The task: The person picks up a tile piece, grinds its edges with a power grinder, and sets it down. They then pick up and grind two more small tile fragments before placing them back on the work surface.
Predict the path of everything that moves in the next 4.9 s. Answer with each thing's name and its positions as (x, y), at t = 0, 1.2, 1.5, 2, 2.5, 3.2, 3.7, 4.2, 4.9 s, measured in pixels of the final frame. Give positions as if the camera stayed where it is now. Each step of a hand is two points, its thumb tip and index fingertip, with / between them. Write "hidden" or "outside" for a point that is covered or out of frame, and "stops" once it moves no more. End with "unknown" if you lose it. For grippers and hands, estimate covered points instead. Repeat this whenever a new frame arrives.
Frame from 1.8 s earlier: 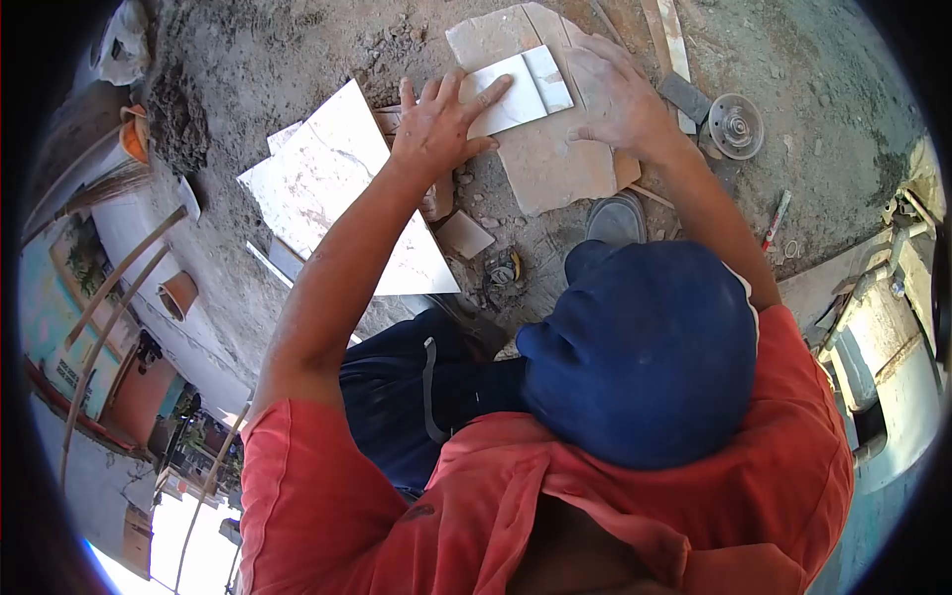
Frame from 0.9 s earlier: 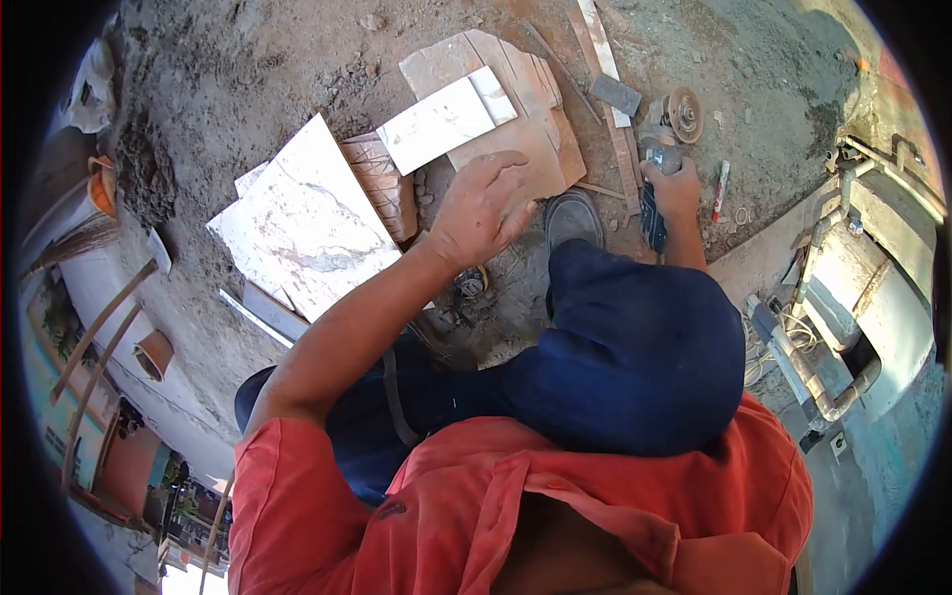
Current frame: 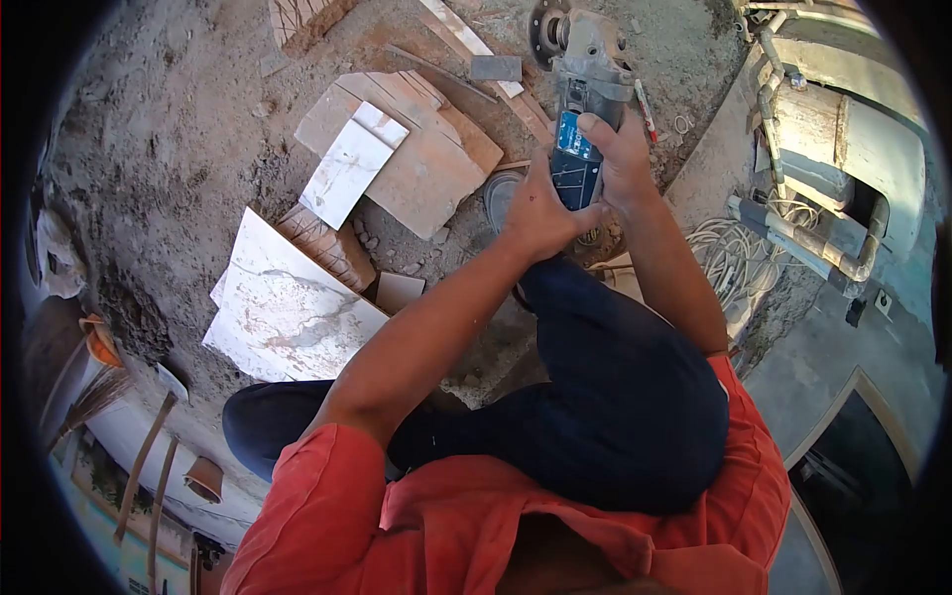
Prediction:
angle grinder: (585, 112) (587, 108) (559, 118) (553, 123) (561, 134) (516, 137) (499, 149) (534, 138) (479, 134)
left hand: (604, 200)/(548, 150) (610, 210)/(556, 155) (588, 229)/(541, 153) (384, 197)/(357, 145) (374, 187)/(365, 146) (371, 189)/(357, 145) stops
right hand: (579, 119)/(577, 95) (585, 117)/(581, 103) (560, 152)/(542, 126) (539, 161)/(553, 116) (546, 168)/(562, 122) (508, 178)/(535, 114) (494, 189)/(517, 124) (527, 176)/(542, 117) (487, 173)/(498, 97)

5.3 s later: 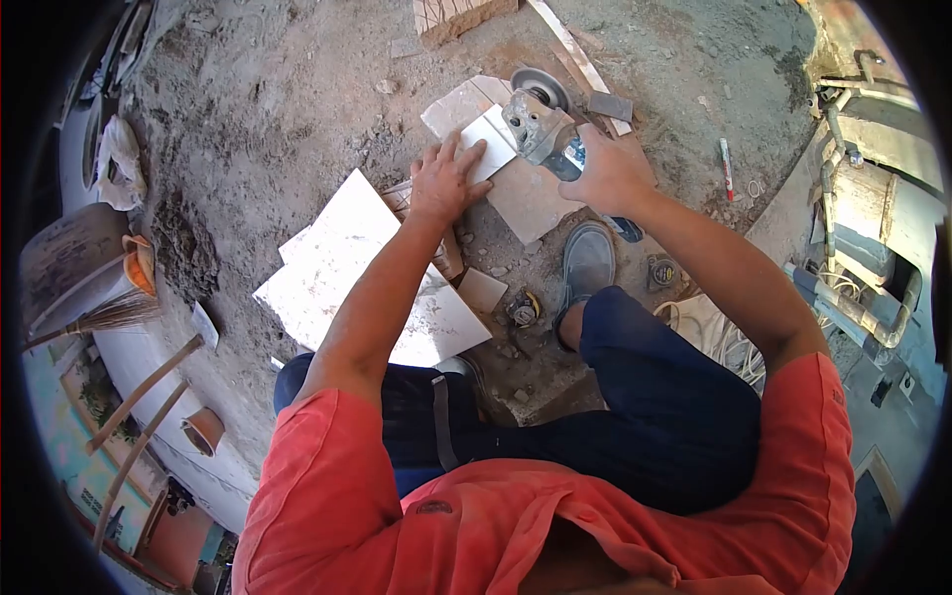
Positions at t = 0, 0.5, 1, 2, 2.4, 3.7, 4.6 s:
angle grinder: (559, 152) (537, 148) (488, 152) (484, 147) (481, 161) (532, 131) (574, 118)
left hand: (485, 187)/(481, 145) (486, 189)/(474, 147) (466, 190)/(459, 156) (451, 176)/(445, 164) (456, 174)/(455, 152) (483, 191)/(461, 145) (488, 191)/(464, 142)
right hand: (569, 189)/(585, 140) (542, 187)/(564, 142) (495, 191)/(516, 150) (491, 184)/(511, 150) (489, 197)/(511, 160) (524, 168)/(553, 138) (557, 143)/(594, 118)

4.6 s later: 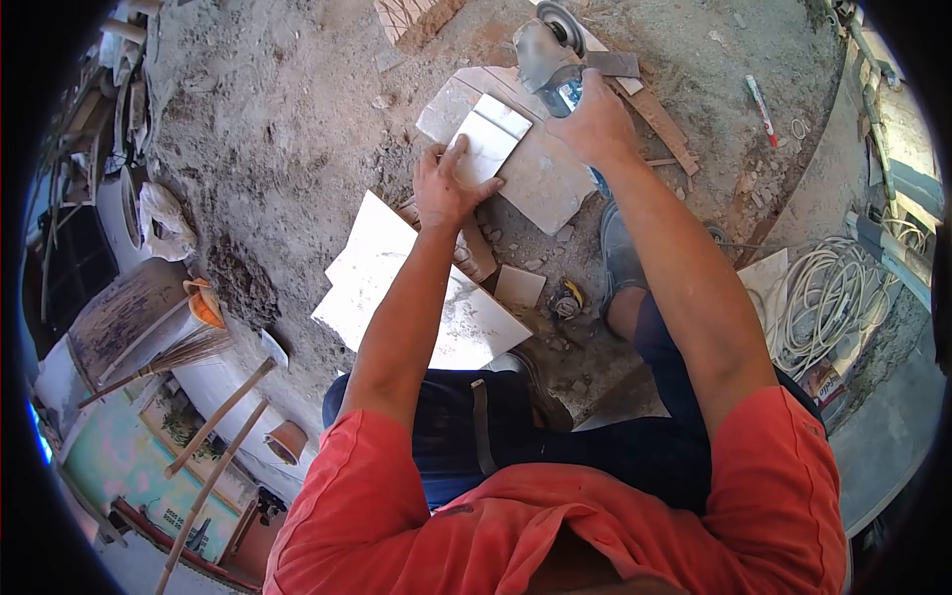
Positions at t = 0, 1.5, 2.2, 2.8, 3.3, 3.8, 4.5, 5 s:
angle grinder: (564, 89) (594, 58) (594, 63) (591, 67) stops
white rectangular tile: (479, 152) (483, 126) (494, 123) stops
left hand: (498, 186)/(462, 142) (500, 154)/(471, 108) (509, 153)/(487, 106) stops
right hand: (551, 122)/(587, 84) (578, 89)/(618, 53) (580, 90)/(620, 58) (574, 92)/(616, 58) stops

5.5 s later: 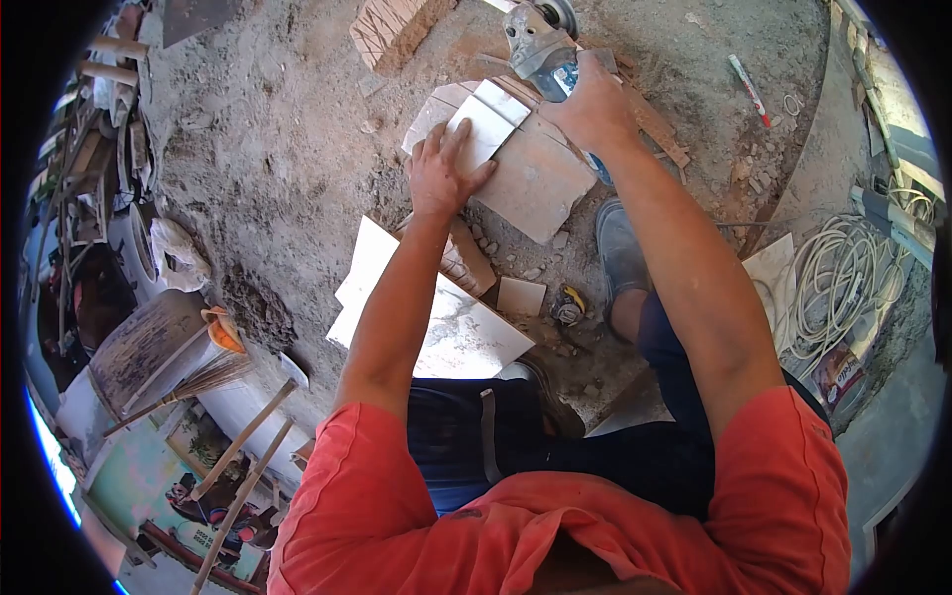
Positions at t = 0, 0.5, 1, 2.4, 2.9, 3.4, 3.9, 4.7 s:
angle grinder: (556, 74) (552, 76) (486, 119) (470, 131) (469, 129) (469, 132) (471, 133) (481, 139)
white rectangular tile: (474, 137) (474, 137) (470, 156) hidden hidden hidden hidden hidden
left hand: (489, 165)/(465, 123) (491, 167)/(467, 129) (487, 169)/(463, 134) (456, 158)/(451, 154) (455, 156)/(449, 150) (452, 156)/(447, 151) (454, 158)/(447, 159) (463, 165)/(443, 139)
right hand: (545, 104)/(582, 63) (543, 106)/(576, 70) (503, 154)/(517, 103) (492, 160)/(499, 121) (493, 158)/(499, 122) (485, 166)/(501, 121) (483, 169)/(500, 122) (498, 170)/(506, 127)

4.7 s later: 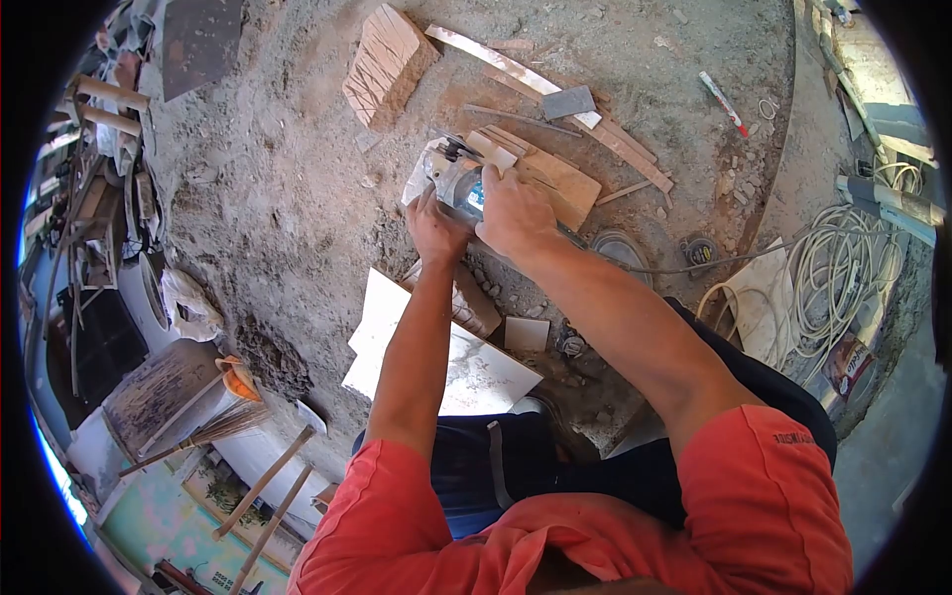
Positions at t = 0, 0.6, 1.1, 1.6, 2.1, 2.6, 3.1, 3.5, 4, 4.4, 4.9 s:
angle grinder: (473, 190) (483, 200) (493, 207) (504, 215) (508, 217) (493, 206) (475, 196) (467, 188) (472, 193) (474, 194) (487, 203)
right hand: (491, 218)/(495, 176) (503, 226)/(507, 185) (515, 232)/(518, 195) (522, 246)/(529, 202) (527, 250)/(535, 204) (509, 243)/(520, 195) (499, 222)/(501, 183) (490, 213)/(492, 175) (495, 219)/(497, 178) (496, 221)/(500, 177) (503, 235)/(512, 189)

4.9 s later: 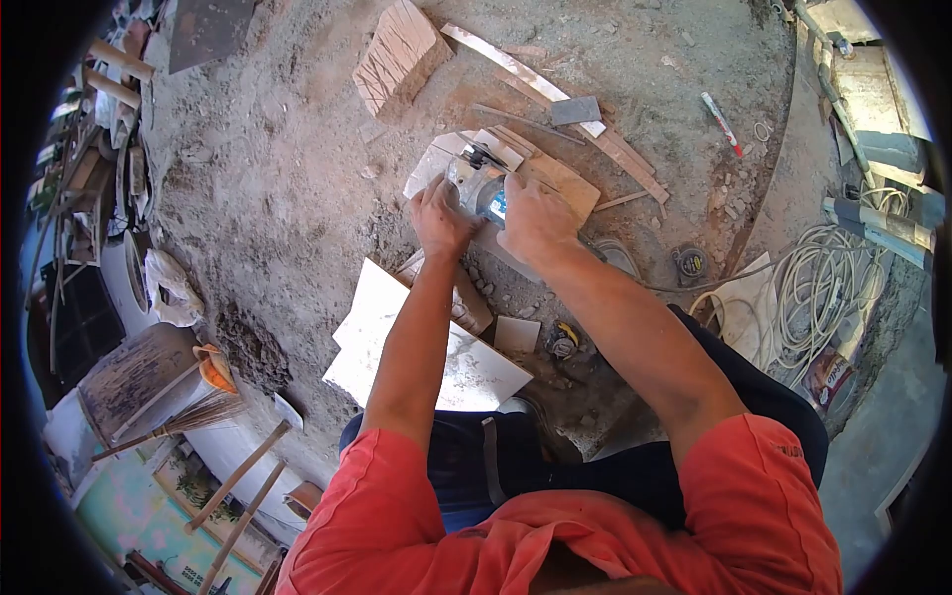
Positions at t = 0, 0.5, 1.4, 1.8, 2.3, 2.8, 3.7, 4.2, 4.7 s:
angle grinder: (492, 199) (500, 204) (510, 213) (504, 209) (509, 205) (645, 120) (580, 91) (530, 116) (530, 133)
white rectangular tile: hidden (457, 182) (461, 180) (458, 182) (459, 192) (410, 190) (385, 241) (385, 241) hidden
small white tile strip: hidden hidden hidden hidden hidden (483, 169) (374, 189) (379, 214) (367, 223)
left hand: (476, 218)/(451, 181) (476, 216)/(449, 170) (473, 214)/(449, 172) (475, 214)/(448, 171) (478, 216)/(446, 171) (452, 201)/(399, 176) (420, 201)/(324, 187) (374, 226)/(333, 218) (363, 240)/(334, 229)
right hand: (506, 232)/(518, 188) (521, 228)/(524, 192) (528, 242)/(534, 202) (524, 237)/(529, 198) (520, 243)/(534, 201) (639, 155)/(657, 91) (579, 138)/(567, 72) (537, 160)/(509, 100) (541, 179)/(512, 122)

